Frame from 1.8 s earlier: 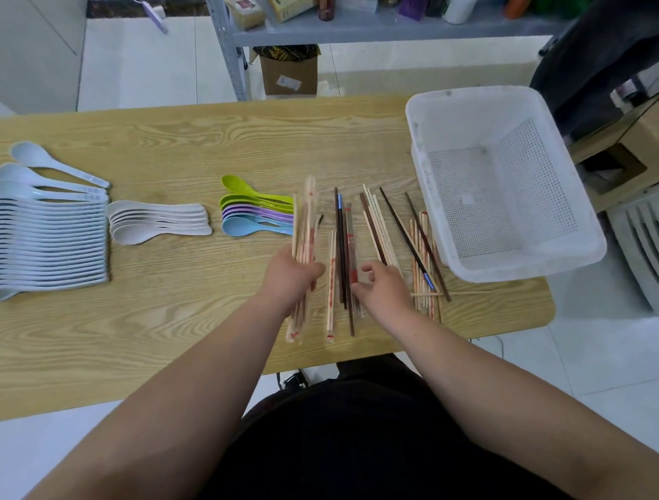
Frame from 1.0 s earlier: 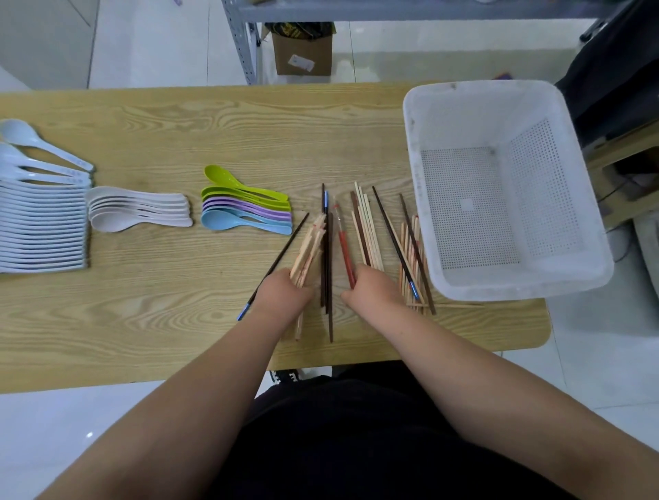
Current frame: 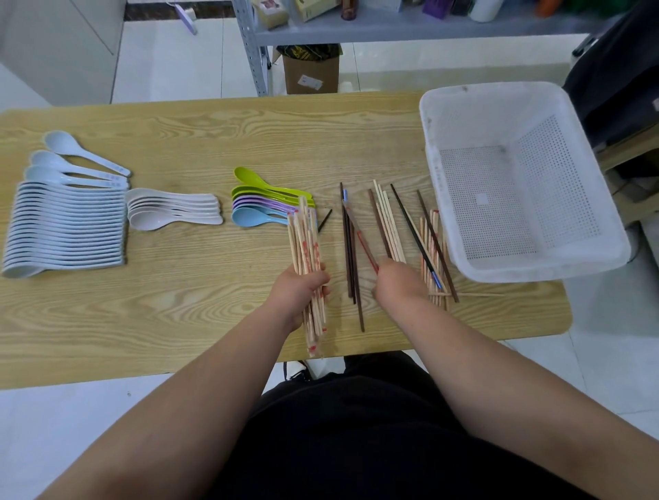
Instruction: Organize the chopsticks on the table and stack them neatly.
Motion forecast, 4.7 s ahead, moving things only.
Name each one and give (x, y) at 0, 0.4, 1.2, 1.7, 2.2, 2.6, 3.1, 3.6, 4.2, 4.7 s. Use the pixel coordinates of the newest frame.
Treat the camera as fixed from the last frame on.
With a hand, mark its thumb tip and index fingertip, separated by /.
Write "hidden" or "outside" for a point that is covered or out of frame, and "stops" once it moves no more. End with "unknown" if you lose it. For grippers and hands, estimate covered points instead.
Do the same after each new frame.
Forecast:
large bundle of wrapped chopsticks: (308, 274) (317, 268) (310, 267) (312, 268) (320, 269) (319, 268) (318, 267) (317, 269) (319, 262) (326, 254)
red wrapped chopsticks: (369, 253) (343, 247) (322, 265) (324, 268) (332, 268) (332, 268) (330, 267) (330, 269) (331, 263) (338, 250)
small bunch of wrapped chopsticks: (431, 258) (431, 258) (427, 252) (388, 258) (392, 263) (392, 258) (396, 261) (401, 256) (404, 251) (389, 253)
long cream chopsticks: (391, 232) (391, 232) (391, 232) (368, 233) stops
black chopstick with blue tip: (416, 237) (416, 237) (413, 231) (375, 226) stops
dark brown chopstick: (438, 245) (438, 245) (427, 238) (398, 228) (372, 219) stops
left hand: (329, 277)/(324, 269) (343, 265)/(336, 265) (328, 267)/(322, 265) (330, 268)/(325, 263) (338, 268)/(331, 264) (338, 268)/(332, 265) (338, 267)/(331, 264) (336, 269)/(330, 264) (336, 261)/(330, 258) (346, 257)/(343, 251)
right hand: (388, 284)/(385, 276) (347, 290)/(350, 281) (396, 283)/(422, 251) (372, 263)/(380, 245) (383, 258)/(397, 240) (379, 259)/(401, 237) (389, 259)/(398, 238) (397, 253)/(405, 240) (393, 243)/(402, 239) (377, 237)/(375, 238)

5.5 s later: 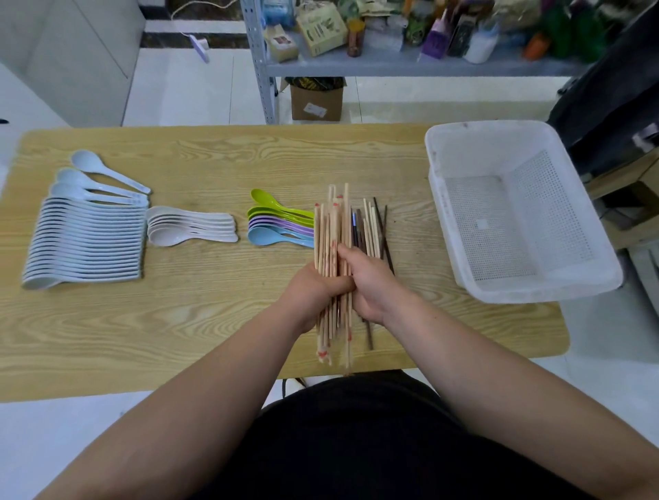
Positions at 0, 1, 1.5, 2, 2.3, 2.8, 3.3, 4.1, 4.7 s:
large bundle of wrapped chopsticks: (332, 274) (331, 279) (330, 303) (372, 385) (392, 463) outside outside outside (406, 487)
short wooden chopstick: (426, 278) (426, 278) (426, 278) (426, 278) (426, 278) (426, 278) (426, 278) (426, 278) (429, 476)
left hand: (360, 284)/(355, 267) (347, 298)/(342, 288) (341, 323)/(332, 306) (386, 401)/(375, 378) (407, 480)/(393, 456) outside outside outside (413, 497)/(407, 486)
right hand: (338, 247)/(322, 251) (339, 236)/(326, 236) (370, 320)/(378, 295) (436, 394)/(429, 364) (479, 473)/(464, 445) outside outside outside (429, 483)/(435, 485)

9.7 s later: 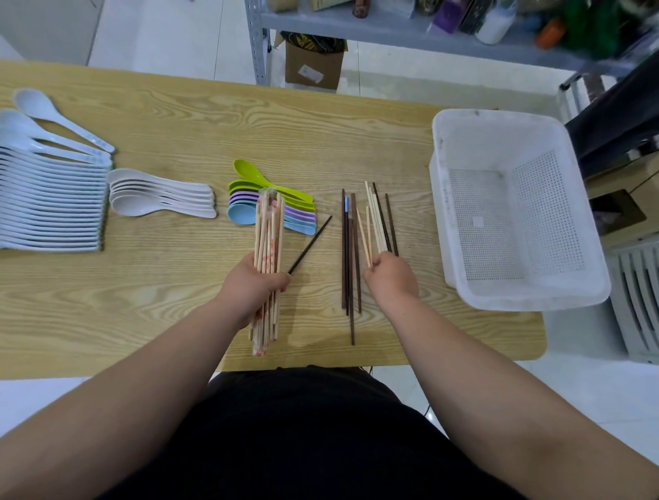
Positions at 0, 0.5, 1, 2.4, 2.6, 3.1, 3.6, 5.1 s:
large bundle of wrapped chopsticks: (268, 270) (287, 266) (316, 258) (311, 268) (319, 269) (348, 266) (326, 239) (289, 279)
pair of short wooden chopsticks: (367, 245) (353, 242) (330, 259) hidden hidden hidden hidden hidden
long cream chopsticks: (379, 239) (379, 239) (379, 239) (374, 265) (373, 258) (355, 230) (332, 207) (313, 243)
black chopstick with blue tip: (302, 257) (302, 257) (302, 257) (302, 257) (302, 257) (302, 257) hidden (304, 277)
left hand: (290, 279)/(275, 265) (312, 271)/(299, 261) (342, 266)/(329, 257) (333, 272)/(319, 260) (341, 275)/(330, 265) (373, 269)/(368, 260) (357, 257)/(339, 243) (299, 294)/(288, 280)
right hand: (369, 266)/(374, 268) (351, 265)/(352, 272) (353, 278)/(355, 286) (381, 292)/(382, 292) (368, 284)/(370, 278) (367, 282)/(363, 281) (363, 240)/(371, 203) (338, 278)/(393, 241)

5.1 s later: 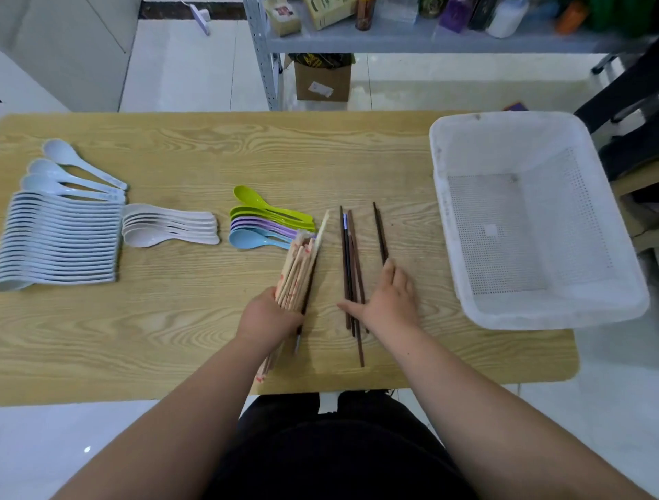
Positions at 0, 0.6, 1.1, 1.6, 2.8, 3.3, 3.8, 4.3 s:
large bundle of wrapped chopsticks: (288, 301) (293, 294) (310, 295) (328, 287) (302, 243) (326, 256) (351, 266) (359, 250)
long cream chopsticks: (313, 263) (305, 274) (320, 277) (336, 267) hidden hidden hidden hidden
bunch of dark chopsticks: (351, 276) (344, 268) (359, 275) (366, 277) (340, 254) (360, 266) (397, 288) (388, 268)
black chopstick with blue tip: (307, 297) (339, 287) hidden hidden hidden hidden hidden hidden
left hand: (299, 316)/(288, 303) (311, 301)/(297, 285) (327, 304)/(316, 288) (353, 292)/(347, 286) (329, 237)/(323, 236) (357, 260)/(351, 255) (375, 273)/(361, 259) (376, 250)/(356, 240)
right hand: (339, 299)/(396, 257) (335, 298)/(372, 272) (371, 300)/(383, 284) (359, 291)/(363, 293) (389, 289)/(361, 306) (381, 276)/(357, 290) (364, 239)/(371, 223) (360, 222)/(358, 216)

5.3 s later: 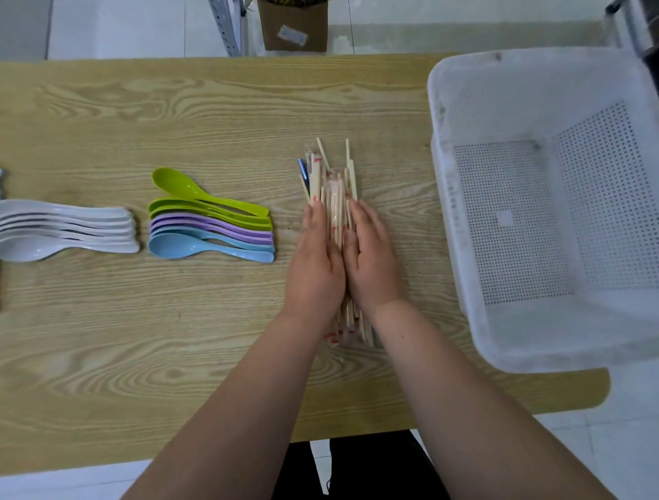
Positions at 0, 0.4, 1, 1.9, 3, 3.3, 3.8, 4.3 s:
large bundle of wrapped chopsticks: (334, 247) (333, 245) (334, 243) (331, 238) (337, 233) (337, 231) (340, 224) (340, 224)
left hand: (329, 241)/(315, 203) (328, 237)/(319, 206) (333, 245)/(319, 221) (351, 317)/(324, 247) (349, 313)/(334, 253) (351, 313)/(336, 258) (284, 338)/(285, 311) (154, 250)/(147, 205)
right hand: (351, 230)/(352, 201) (355, 228)/(352, 205) (352, 243)/(350, 220) (353, 309)/(364, 251) (363, 316)/(367, 264) (362, 313)/(367, 263) (333, 317)/(326, 300) (218, 251)/(230, 227)

